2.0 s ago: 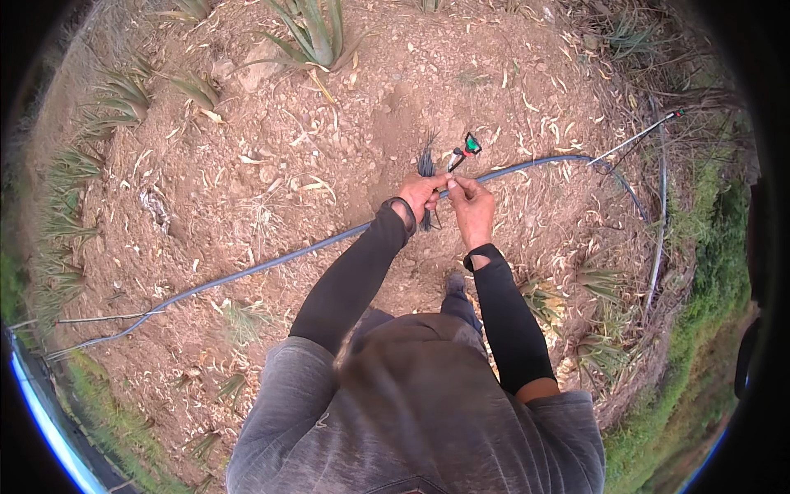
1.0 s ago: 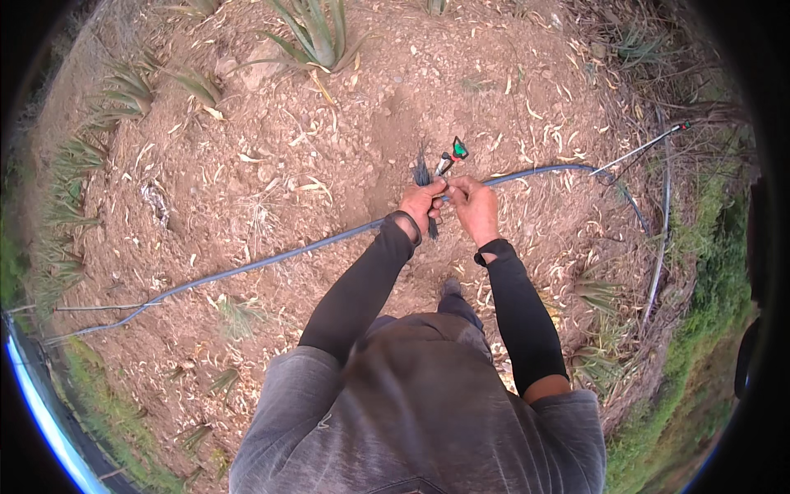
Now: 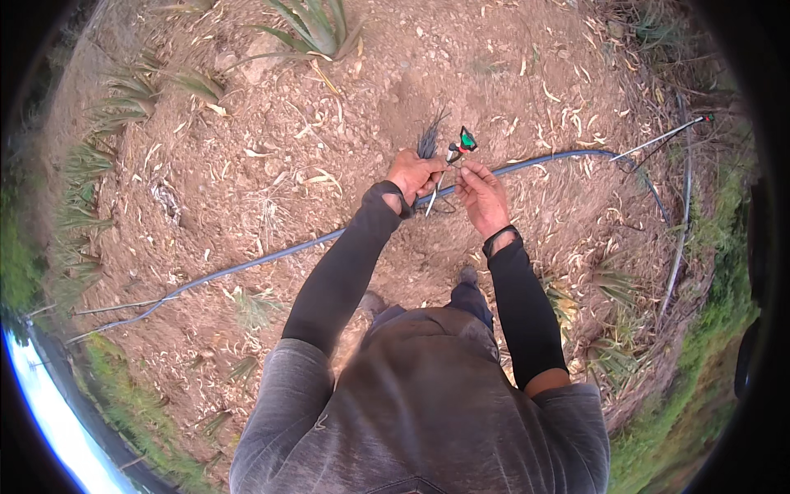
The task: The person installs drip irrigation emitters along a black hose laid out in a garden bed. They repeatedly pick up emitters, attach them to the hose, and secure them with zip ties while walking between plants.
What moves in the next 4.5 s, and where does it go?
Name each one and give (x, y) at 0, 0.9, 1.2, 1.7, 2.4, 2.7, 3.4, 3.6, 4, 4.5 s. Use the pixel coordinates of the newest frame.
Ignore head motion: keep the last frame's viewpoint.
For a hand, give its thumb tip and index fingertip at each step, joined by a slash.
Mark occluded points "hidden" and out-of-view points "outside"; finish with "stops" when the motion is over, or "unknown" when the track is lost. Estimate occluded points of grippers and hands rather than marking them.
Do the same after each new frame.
bundle of black zip ties: (425, 154) (414, 147) (431, 145) (420, 175) (424, 161) (429, 156) (431, 169) (435, 172) stops
left hand: (445, 165)/(444, 168) (433, 154)/(435, 150) (444, 151)/(448, 137) (443, 165)/(443, 166) (447, 160)/(447, 163) (448, 156)/(447, 165) (450, 157)/(444, 164) (452, 159)/(448, 165) (445, 163)/(448, 168) (449, 170)/(454, 169)
right hand: (467, 171)/(465, 164) (457, 162)/(451, 161) (455, 162)/(448, 155) (460, 165)/(459, 156) (458, 161)/(450, 147) (459, 156)/(455, 145) (465, 157)/(464, 154) (454, 154)/(455, 154) (456, 157)/(457, 153) (461, 155)/(453, 159)

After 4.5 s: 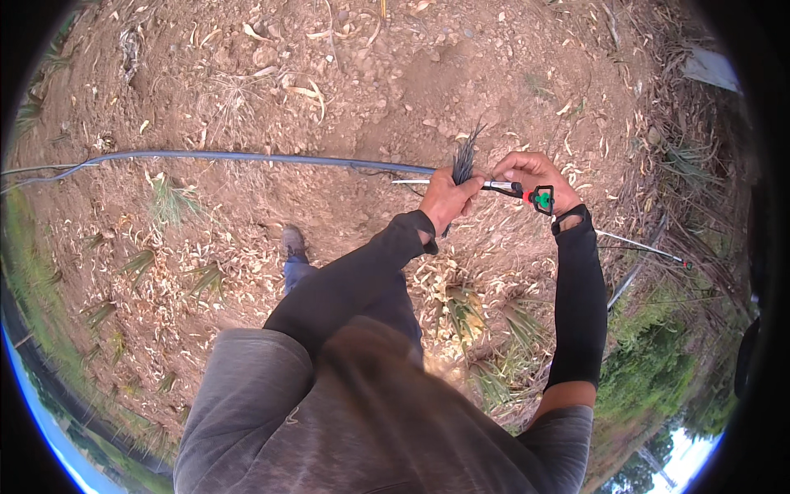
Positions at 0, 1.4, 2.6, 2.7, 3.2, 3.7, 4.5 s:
bundle of black zip ties: (460, 175) (439, 181) (465, 172) (464, 169) (467, 165) (432, 161) (156, 286)
left hand: (481, 181)/(485, 181) (462, 184)/(463, 180) (483, 186)/(460, 179) (485, 184)/(463, 180) (481, 178)/(463, 178) (460, 163)/(444, 179) (144, 274)/(147, 258)
right hand: (505, 176)/(494, 174) (478, 179)/(477, 181) (482, 184)/(481, 177) (482, 186)/(478, 178) (483, 183)/(479, 175) (491, 149)/(496, 169) (467, 172)/(484, 177)

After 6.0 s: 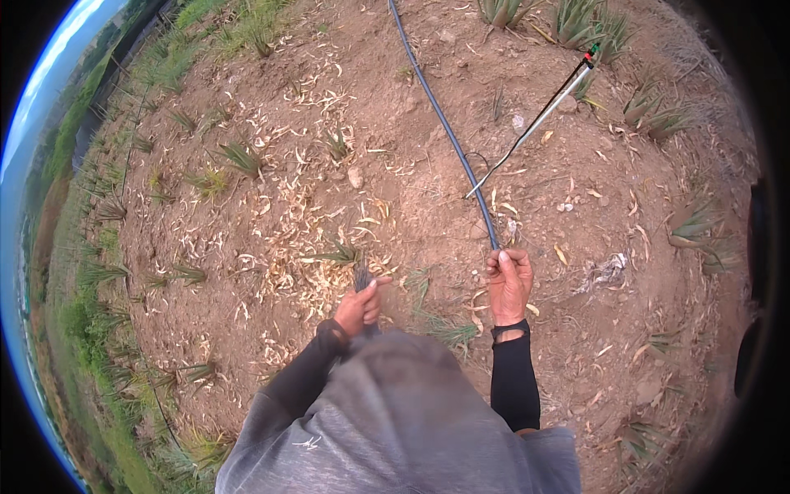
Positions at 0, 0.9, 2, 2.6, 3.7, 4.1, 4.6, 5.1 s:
bundle of black zip ties: (365, 294) (483, 89) (551, 100) (550, 82) (563, 83) (565, 86) (562, 94) (552, 88)
single black zip tie: (491, 245) (590, 134) (575, 110) (577, 107) (577, 103) (576, 103) (580, 106) (567, 99)
left hand: (373, 282)/(389, 283) (504, 92)/(508, 101) (573, 105)/(572, 112) (569, 90)/(567, 97) (583, 99)/(579, 100) (585, 100)/(583, 102) (578, 99)/(577, 100) (569, 90)/(565, 90)
right hand: (504, 256)/(508, 254) (601, 155)/(603, 150) (577, 119)/(579, 117) (582, 111)/(580, 114) (586, 106)/(582, 112) (588, 107)/(585, 110) (582, 112)/(588, 111) (572, 102)/(575, 101)

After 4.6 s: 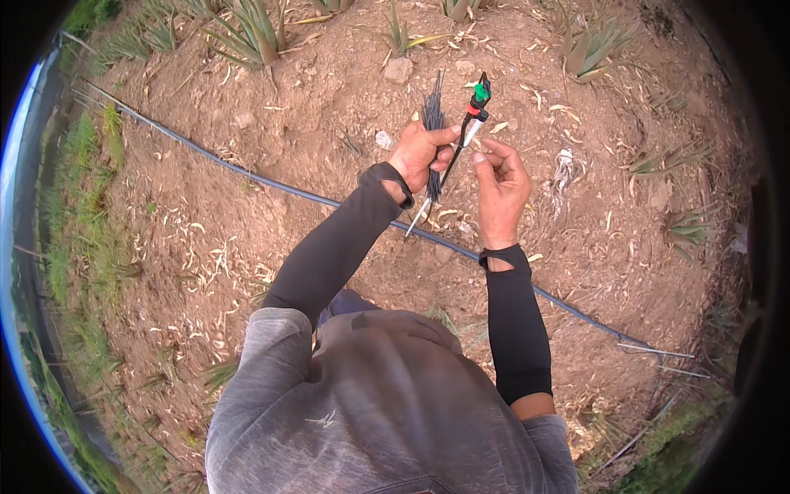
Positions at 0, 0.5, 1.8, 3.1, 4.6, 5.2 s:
bundle of black zip ties: (433, 142) (421, 152) (434, 172) (426, 153) (437, 148) (432, 157)
single black zip tie: (469, 143) (452, 156) (449, 162) (455, 157) (462, 147) (455, 146)
left hand: (456, 131)/(455, 133) (441, 136)/(436, 138) (441, 171)/(434, 162) (450, 159)/(450, 155) (459, 151)/(453, 154) (454, 156)/(446, 157)
right hand: (480, 157)/(483, 145) (465, 162)/(466, 155) (455, 153)/(450, 150) (463, 160)/(459, 157) (469, 152)/(470, 147) (465, 142)/(459, 141)

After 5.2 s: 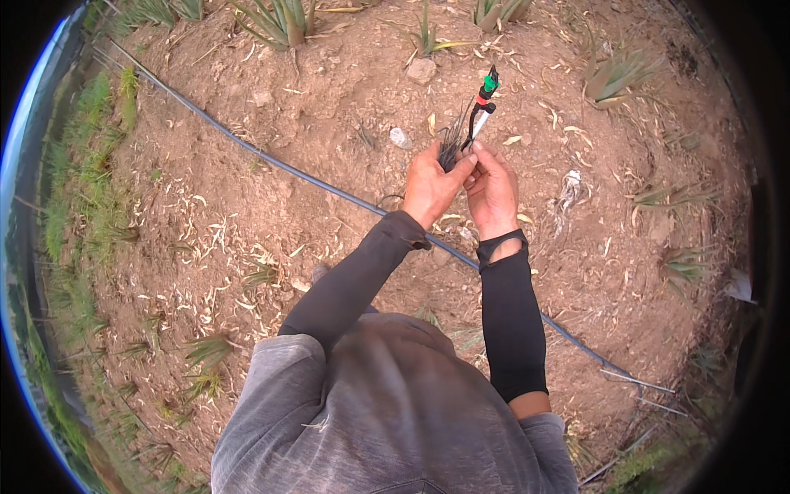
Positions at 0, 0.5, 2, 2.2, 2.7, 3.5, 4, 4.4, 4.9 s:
bundle of black zip ties: (447, 157) (465, 150) (443, 146) (445, 138) (425, 147) (422, 153) (333, 260) (316, 276) (330, 261)
left hand: (469, 159)/(461, 159) (472, 152)/(467, 143) (462, 151)/(456, 152) (460, 136)/(451, 136) (456, 148)/(457, 135) (445, 136)/(436, 151) (339, 244)/(345, 254) (321, 259)/(327, 267) (340, 246)/(347, 253)
right hand: (481, 147)/(475, 145) (486, 147)/(478, 147) (482, 142)/(481, 143) (480, 143)/(481, 141) (477, 141)/(474, 139) (483, 146)/(477, 144) (488, 104)/(501, 89) (481, 102)/(487, 95) (462, 118)/(478, 89)

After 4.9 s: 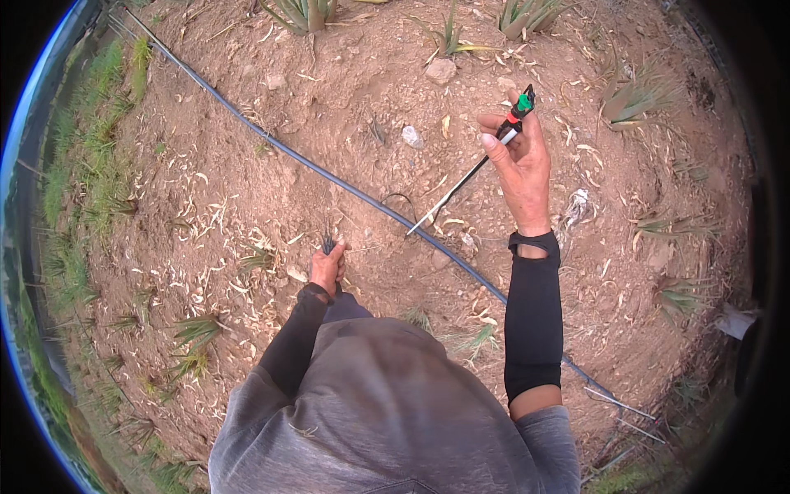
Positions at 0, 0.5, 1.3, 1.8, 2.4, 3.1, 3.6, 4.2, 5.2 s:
bundle of black zip ties: (331, 257) (466, 117) (504, 103) (481, 103) (490, 94) (492, 111) (498, 125) (499, 123) (491, 118)
green and red sprinkler head: (523, 105) (550, 113) (564, 108) (560, 110) (551, 113) (531, 117) (530, 122) (528, 116) (522, 114)
left hand: (342, 243)/(348, 250) (506, 128)/(497, 109) (526, 113)/(518, 108) (513, 120)/(512, 112) (520, 125)/(529, 113) (524, 138)/(518, 131) (529, 137)/(516, 147) (530, 135)/(527, 133) (524, 136)/(521, 127)
right hand: (487, 133)/(506, 103) (507, 137)/(504, 133) (512, 137)/(512, 139) (511, 136)/(511, 138) (511, 141)/(504, 137) (522, 132)/(535, 125) (523, 127)/(539, 131) (525, 126)/(529, 121) (523, 124)/(517, 113)

